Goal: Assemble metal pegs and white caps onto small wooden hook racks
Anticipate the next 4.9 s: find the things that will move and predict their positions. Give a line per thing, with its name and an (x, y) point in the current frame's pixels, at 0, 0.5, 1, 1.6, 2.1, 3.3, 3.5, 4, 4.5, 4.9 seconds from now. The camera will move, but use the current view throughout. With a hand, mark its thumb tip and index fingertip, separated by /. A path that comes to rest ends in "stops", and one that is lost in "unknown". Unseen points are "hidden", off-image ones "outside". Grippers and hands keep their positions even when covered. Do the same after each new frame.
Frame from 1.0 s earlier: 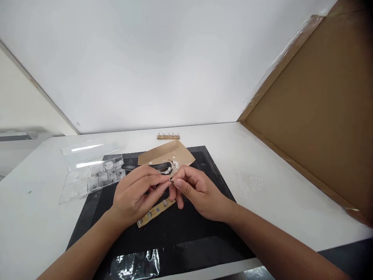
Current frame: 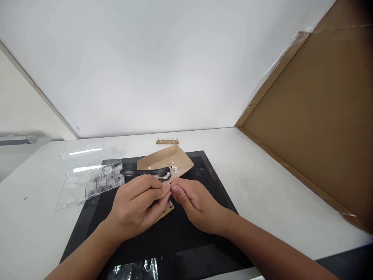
small metal peg with white cap: (171, 186) (171, 193) (173, 187) (169, 184) (168, 181) (168, 183) (168, 184) (167, 185) stops
left hand: (166, 194)/(169, 196) (168, 196)/(166, 204) (166, 191)/(173, 189) (164, 189)/(170, 183) (162, 185)/(169, 181) (163, 187)/(165, 187) (164, 188)/(165, 188) (163, 189)/(164, 192) (166, 188)/(165, 189) (166, 188)/(165, 191)
right hand: (173, 188)/(178, 203) (170, 195)/(179, 208) (176, 186)/(178, 204) (173, 187)/(168, 194) (172, 184)/(167, 181) (172, 185)/(174, 191) (171, 185)/(174, 192) (171, 187)/(173, 193) stops

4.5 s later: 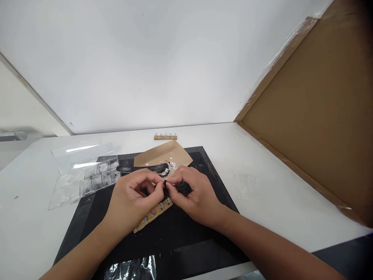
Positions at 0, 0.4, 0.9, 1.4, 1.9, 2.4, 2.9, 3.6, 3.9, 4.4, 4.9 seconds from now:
left hand: (163, 185)/(163, 186) (164, 185)/(162, 188) (166, 184)/(164, 188) (165, 188)/(164, 184) (162, 187)/(165, 186) (164, 187)/(169, 187) (164, 189)/(169, 193) (163, 191)/(167, 194) (161, 191)/(167, 188) (162, 188)/(169, 183) (162, 183)/(167, 185)
right hand: (170, 184)/(170, 189) (169, 187)/(168, 189) (168, 186)/(169, 188) (169, 185)/(171, 186) (167, 192)/(173, 189) (167, 195)/(174, 190) (167, 196)/(172, 195) (169, 195)/(173, 195) (171, 191)/(173, 189) (171, 185)/(171, 187) (171, 181)/(168, 182)

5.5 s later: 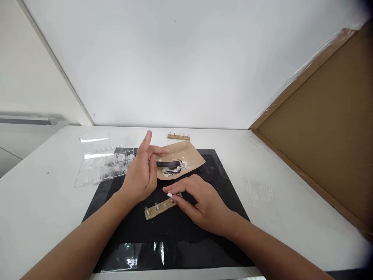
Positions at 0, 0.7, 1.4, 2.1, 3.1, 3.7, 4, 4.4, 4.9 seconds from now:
small metal peg with white cap: (170, 194) (166, 193) hidden hidden (165, 187) (163, 196) (164, 202) (165, 208) (166, 204)
left hand: (157, 158)/(149, 131) (145, 156)/(146, 137) (138, 168)/(157, 155) (136, 181)/(160, 155) (121, 174)/(144, 148) (132, 175)/(141, 149) (135, 180)/(141, 150) (144, 186)/(144, 153) (149, 186)/(146, 154)
right hand: (173, 197)/(169, 195) (171, 195)/(169, 195) (169, 202)/(165, 214) (169, 203)/(166, 217) (169, 190)/(164, 173) (163, 200)/(161, 197) (163, 203)/(161, 202) (163, 209)/(163, 206) (164, 209)/(165, 204)

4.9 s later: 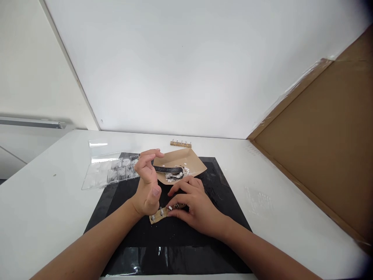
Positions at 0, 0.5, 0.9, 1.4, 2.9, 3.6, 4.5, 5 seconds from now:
small metal peg with white cap: (170, 208) (169, 208) (169, 209) (169, 209) (170, 207) (170, 205) (169, 201) (168, 200)
left hand: (159, 188)/(157, 159) (163, 188)/(159, 158) (164, 186)/(160, 158) (167, 185)/(161, 159) (167, 182)/(161, 158) (166, 183)/(161, 158) (169, 190)/(163, 161) (169, 191)/(163, 161)
right hand: (168, 213)/(169, 209) (172, 210)/(170, 210) (168, 219)/(162, 197) (164, 220)/(156, 197) (171, 210)/(168, 206) (171, 208)/(164, 196) (170, 204)/(165, 194) (168, 208)/(165, 193)

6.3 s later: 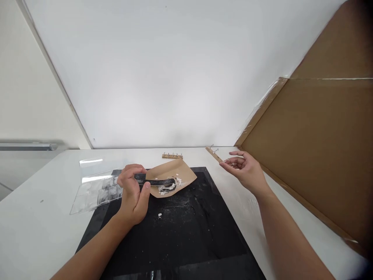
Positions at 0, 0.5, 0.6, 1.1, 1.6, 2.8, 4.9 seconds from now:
small wooden hook rack: (216, 156) (219, 165) (220, 166) (222, 163) stops
small metal peg with white cap: (160, 215) (160, 215) (160, 215) (160, 215) (160, 215) (229, 158) (219, 163)
left hand: (149, 182)/(142, 172) (155, 179)/(155, 180) (156, 178)/(158, 179) (147, 173)/(156, 169) (146, 179)/(137, 157) (151, 180)/(150, 165) (151, 181)/(149, 168)
right hand: (221, 162)/(229, 155) (221, 168)/(227, 164) (220, 169)/(227, 163) (191, 182)/(189, 189) (162, 230)/(154, 199) (229, 157)/(252, 148) (220, 164)/(226, 156)

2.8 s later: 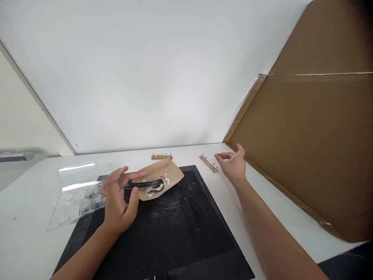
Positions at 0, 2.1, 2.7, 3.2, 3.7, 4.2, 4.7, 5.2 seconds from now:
small metal peg with white cap: (216, 156) (208, 161) hidden hidden hidden hidden hidden hidden
left hand: (136, 185)/(133, 170) (136, 186)/(133, 173) (149, 187)/(147, 189) (141, 183)/(149, 175) (144, 190)/(147, 172) (144, 191)/(143, 174) (158, 196)/(155, 201) (149, 196)/(147, 168)
right hand: (216, 154)/(237, 144) (208, 161)/(214, 153) (207, 154)/(209, 154) (200, 158)/(192, 154) (191, 161)/(190, 169) (196, 170)/(190, 149) (191, 164)/(181, 165) (166, 155)/(163, 146)

